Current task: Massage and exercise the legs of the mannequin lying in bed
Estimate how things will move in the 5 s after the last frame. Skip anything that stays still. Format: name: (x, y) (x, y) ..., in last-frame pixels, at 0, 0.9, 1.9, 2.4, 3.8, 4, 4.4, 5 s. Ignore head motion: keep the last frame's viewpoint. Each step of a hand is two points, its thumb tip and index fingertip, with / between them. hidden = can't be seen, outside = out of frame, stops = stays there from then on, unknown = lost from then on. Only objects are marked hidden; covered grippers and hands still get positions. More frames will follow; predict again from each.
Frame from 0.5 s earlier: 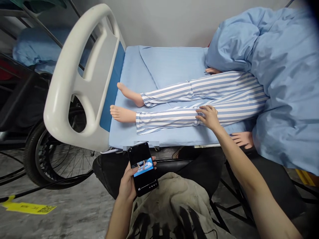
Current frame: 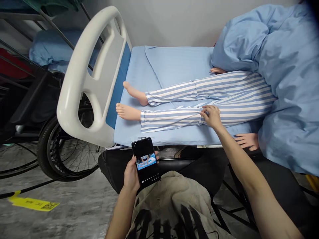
black smartphone: (146, 163) (145, 155) (156, 168) (141, 162) (136, 159) (136, 161) (136, 161) (141, 161)
left hand: (137, 154)/(149, 149) (137, 148)/(146, 140) (152, 161)/(154, 151) (134, 156)/(143, 150) (130, 155)/(137, 148) (130, 157)/(135, 150) (131, 158)/(136, 149) (137, 157)/(141, 148)
right hand: (201, 112)/(202, 114) (202, 110)/(203, 112) (192, 108)/(191, 106) (194, 84)/(194, 84) (189, 71)/(189, 74) (183, 79)/(184, 81) (178, 88)/(178, 85) (178, 109)/(179, 106)

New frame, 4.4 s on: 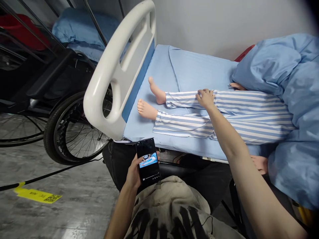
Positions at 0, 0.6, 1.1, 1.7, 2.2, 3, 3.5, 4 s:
black smartphone: (148, 161) (153, 162) (157, 167) (161, 169) (166, 172) (161, 169) (159, 169) (162, 170)
left hand: (144, 157)/(148, 148) (150, 157)/(153, 148) (155, 161)/(157, 152) (159, 163)/(160, 153) (166, 167)/(166, 156) (161, 164)/(161, 154) (157, 165)/(159, 155) (155, 159)/(168, 157)
right hand: (197, 95)/(198, 93) (196, 117)/(196, 114) (208, 118)/(206, 120) (168, 115)/(169, 112) (160, 111)/(160, 112) (160, 107)/(164, 107) (151, 98)/(153, 100) unknown

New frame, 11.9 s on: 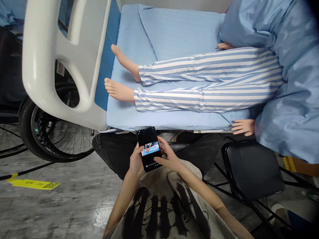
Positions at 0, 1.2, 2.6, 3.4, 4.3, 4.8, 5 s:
black smartphone: (150, 149) (150, 149) (165, 151) (168, 152) (166, 153) (163, 155) (163, 155)
left hand: (145, 146)/(146, 140) (145, 146)/(147, 139) (160, 147)/(168, 145) (163, 144)/(165, 142) (160, 144)/(161, 144) (154, 141)/(157, 144) (154, 142)/(157, 144)
right hand: (154, 159)/(157, 137) (155, 158)/(157, 137) (171, 167)/(166, 156) unknown

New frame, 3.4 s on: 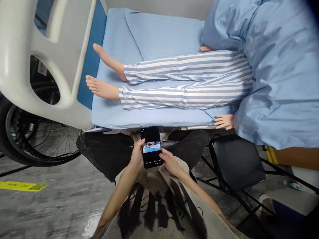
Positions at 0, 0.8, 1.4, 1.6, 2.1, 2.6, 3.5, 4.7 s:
black smartphone: (152, 147) (149, 147) (147, 150) (146, 150) (158, 148) (156, 147) (155, 146) (163, 145)
left hand: (146, 139)/(149, 138) (143, 139)/(145, 139) (137, 137)/(141, 140) (137, 137)/(141, 139) (156, 141)/(160, 137) (152, 137)/(161, 136) (152, 136)/(160, 136) unknown

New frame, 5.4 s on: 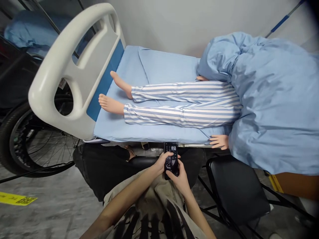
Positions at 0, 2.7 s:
black smartphone: (171, 160) (232, 179)
left hand: (173, 154)/(176, 155) (138, 109)/(140, 110)
right hand: (167, 171)/(174, 159) (223, 177)/(228, 180)

